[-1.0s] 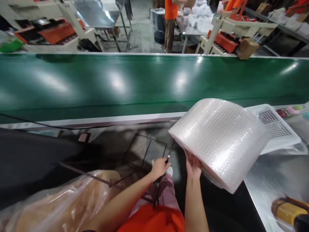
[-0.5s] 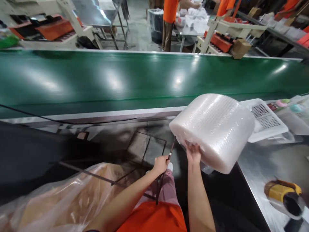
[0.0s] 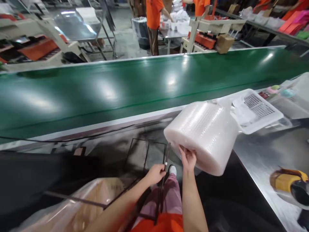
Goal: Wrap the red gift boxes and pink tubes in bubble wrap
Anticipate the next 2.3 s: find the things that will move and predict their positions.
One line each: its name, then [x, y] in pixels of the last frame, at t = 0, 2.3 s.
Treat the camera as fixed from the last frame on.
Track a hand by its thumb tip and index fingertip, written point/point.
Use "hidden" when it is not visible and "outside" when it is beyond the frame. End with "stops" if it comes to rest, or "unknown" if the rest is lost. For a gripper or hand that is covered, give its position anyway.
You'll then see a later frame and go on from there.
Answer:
black metal roll stand: [142, 174] [162, 188]

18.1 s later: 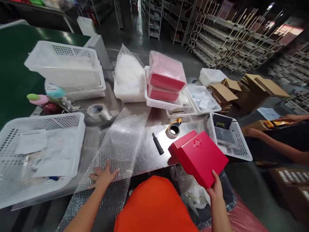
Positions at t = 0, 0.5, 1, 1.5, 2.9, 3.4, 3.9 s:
bubble wrap sheet: [115, 158] [114, 155] [102, 189] [94, 201] [90, 206] [93, 185] [88, 175]
red gift box: [203, 158] [209, 147] [103, 140] [117, 139] [115, 143] stops
left hand: [117, 164]/[107, 160] [120, 160]/[111, 152] [114, 165]/[110, 158] [111, 170]/[101, 161] [94, 172]/[94, 165] [124, 158]/[115, 143] [123, 158]/[114, 144]
right hand: [210, 168]/[209, 167] [216, 166]/[216, 161] [115, 147]/[117, 145] [128, 145]/[130, 142] [126, 148]/[130, 146] [128, 112]/[127, 104] [130, 114]/[127, 115]

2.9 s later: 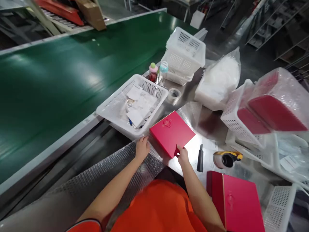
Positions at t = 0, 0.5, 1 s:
bubble wrap sheet: [135, 164] [143, 151] [155, 148]
left hand: [148, 142]/[150, 137] [171, 151]/[171, 133] [170, 150]/[170, 134]
right hand: [177, 144]/[178, 144] [194, 115]/[197, 108] [202, 122]/[198, 120]

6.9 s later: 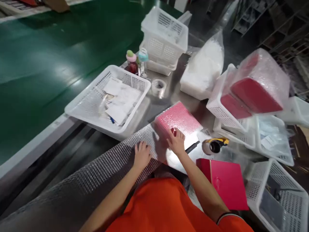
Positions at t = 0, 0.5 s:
black utility knife: [192, 148] [198, 152]
left hand: [149, 154]/[149, 147] [148, 147]/[150, 133]
right hand: [174, 139]/[172, 130] [194, 155]/[197, 152]

